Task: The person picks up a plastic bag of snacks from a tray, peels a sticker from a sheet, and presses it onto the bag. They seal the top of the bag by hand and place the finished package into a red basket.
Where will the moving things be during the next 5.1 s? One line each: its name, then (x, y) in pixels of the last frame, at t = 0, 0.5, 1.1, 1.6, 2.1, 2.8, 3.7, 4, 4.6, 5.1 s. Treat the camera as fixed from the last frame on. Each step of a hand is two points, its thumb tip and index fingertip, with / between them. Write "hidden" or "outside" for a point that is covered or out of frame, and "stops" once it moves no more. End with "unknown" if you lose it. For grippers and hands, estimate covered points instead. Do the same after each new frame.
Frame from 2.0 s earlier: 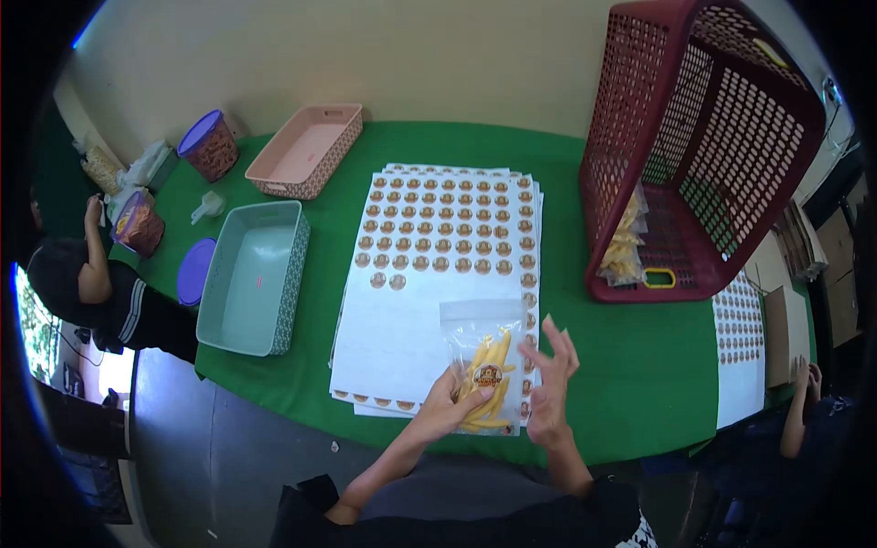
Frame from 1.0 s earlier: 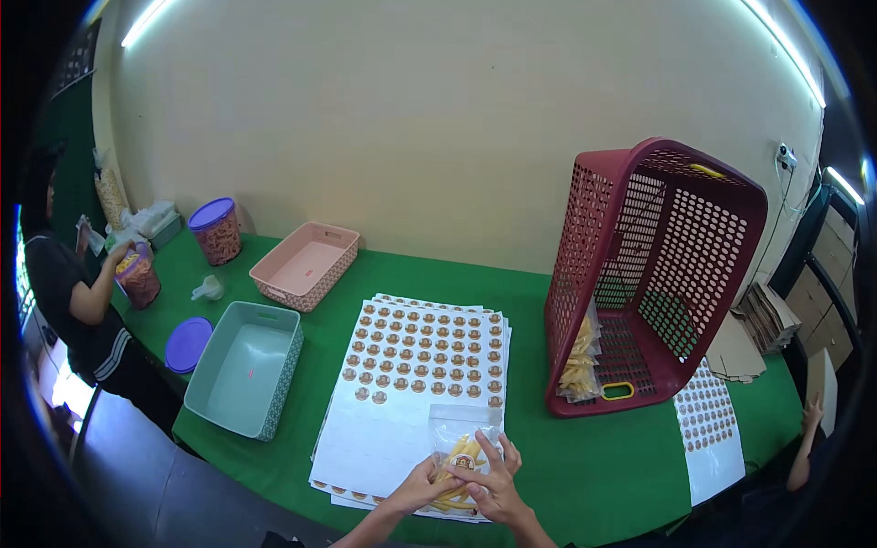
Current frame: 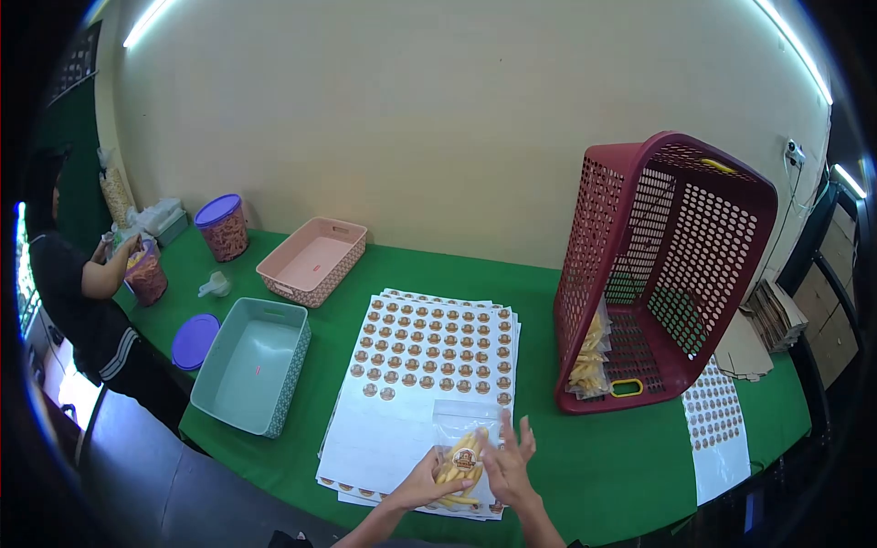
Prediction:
clear zip bag of yellow snack sticks: (463, 456) (459, 479) (458, 495) (474, 490) (473, 489) (458, 499) (461, 469) (474, 458) (460, 498) (461, 504)
left hand: (471, 483)/(457, 456) (447, 459)/(438, 432) (463, 473)/(459, 475) (455, 459)/(463, 457) (457, 467)/(451, 462) (455, 471)/(464, 475) (438, 453)/(435, 446) (472, 478)/(466, 447) (463, 475)/(460, 478) (452, 472)/(452, 475)
right hand: (478, 461)/(481, 432) (455, 485)/(452, 472) (468, 473)/(464, 470) (487, 465)/(479, 460) (490, 459)/(481, 458) (489, 467)/(485, 456) (482, 472)/(488, 478) (481, 471)/(483, 474) (472, 479)/(473, 475) (483, 482)/(489, 484)

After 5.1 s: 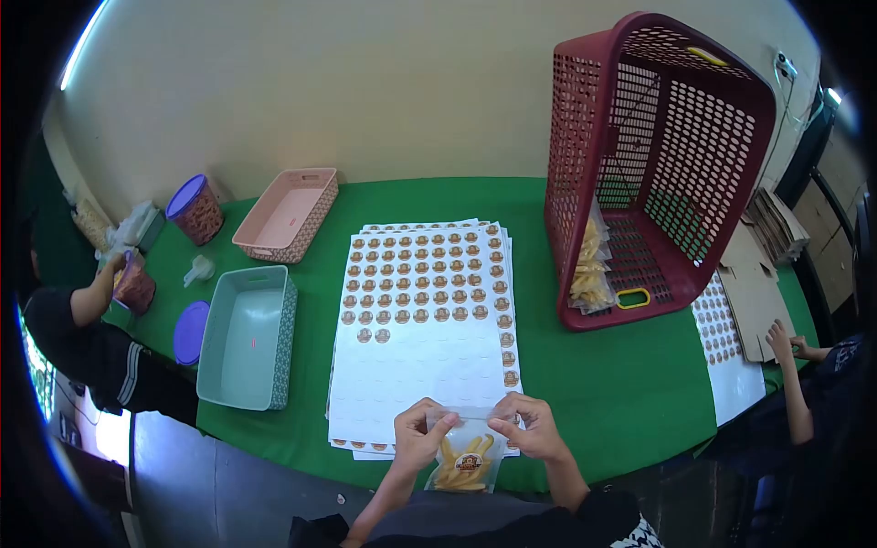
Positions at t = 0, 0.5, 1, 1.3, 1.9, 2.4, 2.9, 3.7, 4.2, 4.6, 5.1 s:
clear zip bag of yellow snack sticks: (467, 453) (507, 416) (677, 379) (693, 300) (678, 253) stops
clear zip bag of yellow snack sticks: hidden hidden (602, 223) (602, 223) (601, 214) (649, 256) (660, 255) stops
clear zip bag of yellow snack sticks: hidden hidden hidden hidden hidden (589, 225) (601, 213) (627, 260) hidden hidden hidden
clear zip bag of yellow snack sticks: hidden hidden hidden hidden hidden hidden hidden (620, 213) (660, 250) stops
clear zip bag of yellow snack sticks: hidden hidden hidden hidden hidden hidden hidden (586, 233) (612, 222) (672, 236) (705, 221)
left hand: (454, 416)/(455, 420) (494, 430)/(489, 425) (614, 410)/(597, 395) (623, 395)/(600, 381) (617, 359)/(600, 349) (603, 358)/(589, 350) (585, 363)/(573, 353) (617, 301)/(602, 286) (598, 226)/(591, 208) (646, 260)/(635, 256) (617, 302)/(606, 266)
right hand: (489, 424)/(496, 425) (506, 432)/(513, 409) (674, 394)/(678, 379) (691, 309)/(695, 300) (610, 223)/(608, 232) (662, 258)/(664, 256) (628, 230)/(625, 232) (617, 228)/(612, 212) (655, 287)/(656, 262) (656, 308)/(661, 288) (626, 250)/(624, 236)

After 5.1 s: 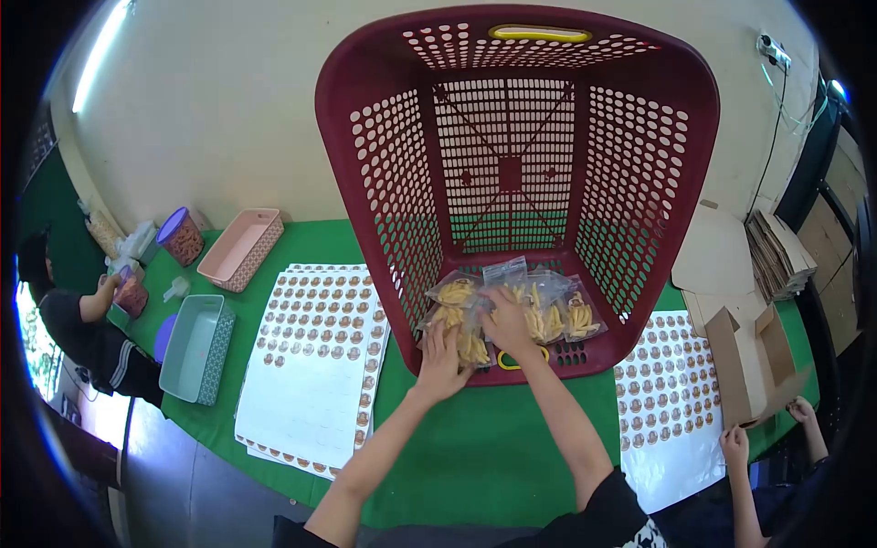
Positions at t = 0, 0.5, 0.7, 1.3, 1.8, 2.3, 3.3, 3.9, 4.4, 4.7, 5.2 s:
clear zip bag of yellow snack sticks: (456, 292) (491, 248) (572, 261) (574, 308) (574, 308) (574, 308) (574, 308) (574, 308) hidden hidden hidden
clear zip bag of yellow snack sticks: hidden (455, 313) (457, 313) (447, 327) (488, 307) (493, 308) (493, 308) hidden hidden hidden hidden
clear zip bag of yellow snack sticks: hidden hidden hidden hidden (455, 325) (453, 300) (452, 294) (450, 308) (450, 308) (450, 308) hidden
clear zip bag of yellow snack sticks: hidden hidden hidden hidden (469, 349) (469, 349) (480, 382) (501, 308) (490, 303) (490, 303) hidden
left hand: (474, 365)/(457, 326) (453, 338)/(448, 311) (454, 334)/(458, 316) (516, 346)/(508, 312) (448, 358)/(460, 341) (462, 321)/(465, 305) (455, 325)/(459, 310) (355, 466)/(343, 447) (315, 472)/(304, 452) (300, 451)/(284, 422) (289, 454)/(289, 425)
right hand: (480, 310)/(481, 293) (520, 271)/(515, 261) (592, 293)/(590, 282) (574, 354)/(575, 338) (561, 419)/(560, 413) (519, 413)/(517, 407) (512, 408)/(512, 411) (524, 330)/(523, 333) (422, 380)/(430, 390) (298, 409)/(301, 404) (269, 385)/(273, 370)

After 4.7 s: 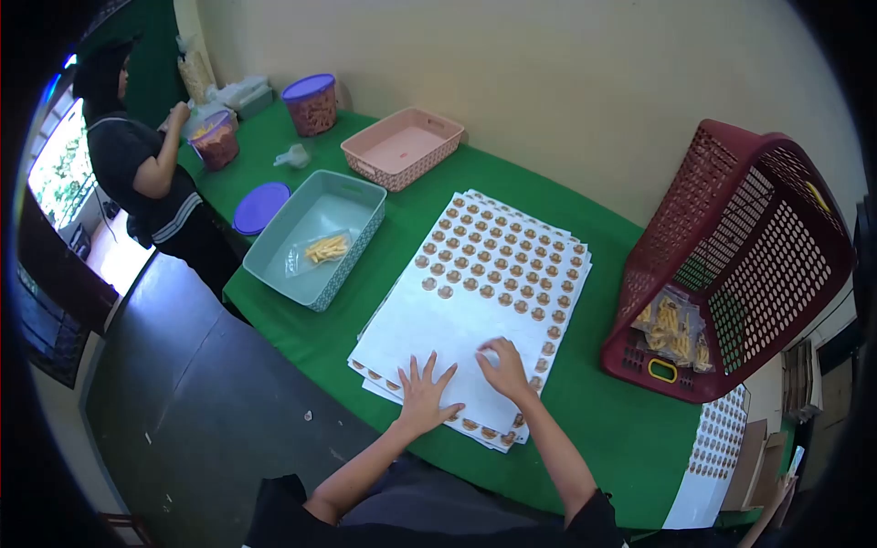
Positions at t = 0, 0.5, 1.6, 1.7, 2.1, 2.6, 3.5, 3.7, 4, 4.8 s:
left hand: (464, 406)/(453, 368) (439, 405)/(441, 369) (433, 412)/(440, 373) stops
right hand: (481, 359)/(484, 353) (431, 316)/(442, 301) (429, 318)/(442, 301) (429, 319)/(442, 301) (439, 302)/(452, 278) (437, 300)/(454, 295) (451, 294)/(452, 288) (453, 289)/(458, 287) stops

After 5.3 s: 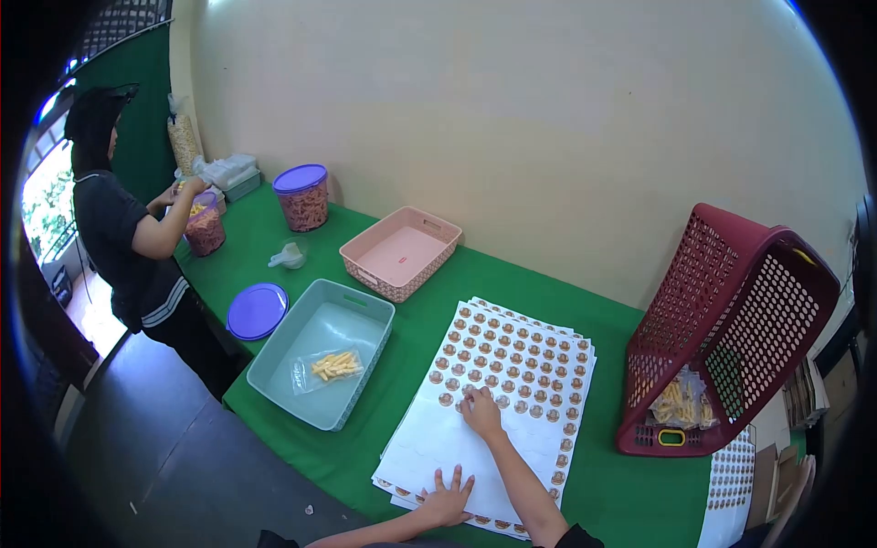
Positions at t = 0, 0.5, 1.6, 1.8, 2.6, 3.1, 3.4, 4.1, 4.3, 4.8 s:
round brown logo sticker: (462, 406) (462, 406) (462, 406) (462, 406) (462, 406) (462, 406) (463, 405) (462, 408) (462, 420) (494, 463)
right hand: (464, 403)/(468, 401) (459, 405)/(464, 394) (457, 409)/(464, 395) (458, 409)/(464, 395) (473, 396)/(476, 394) (469, 398)/(470, 398) (469, 398)/(471, 399) (468, 408)/(469, 406) (465, 417)/(468, 417) (502, 459)/(504, 455)

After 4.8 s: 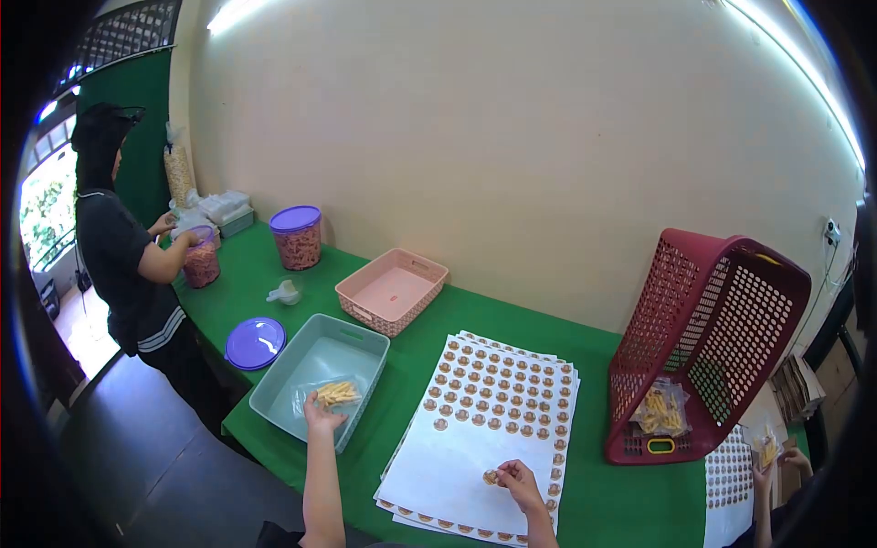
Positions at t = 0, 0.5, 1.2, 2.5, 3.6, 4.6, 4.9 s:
clear zip bag of yellow snack sticks: (330, 396) (316, 382) (586, 439) (614, 450) (616, 473) (591, 474) (589, 478)
round brown logo sticker: (491, 477) (503, 490) (647, 464) (622, 456) (622, 485) (598, 477) (595, 478)
left hand: (310, 392)/(323, 402) (317, 386)/(305, 389) (589, 457)/(586, 425) (626, 466)/(619, 437) (618, 494)/(614, 462) (597, 484)/(575, 488) (592, 479)/(571, 482)
right hand: (498, 472)/(499, 469) (510, 487)/(512, 483) (662, 462)/(665, 454) (635, 451)/(650, 436) (635, 469)/(657, 435) (602, 477)/(611, 485) (601, 476)/(600, 483)

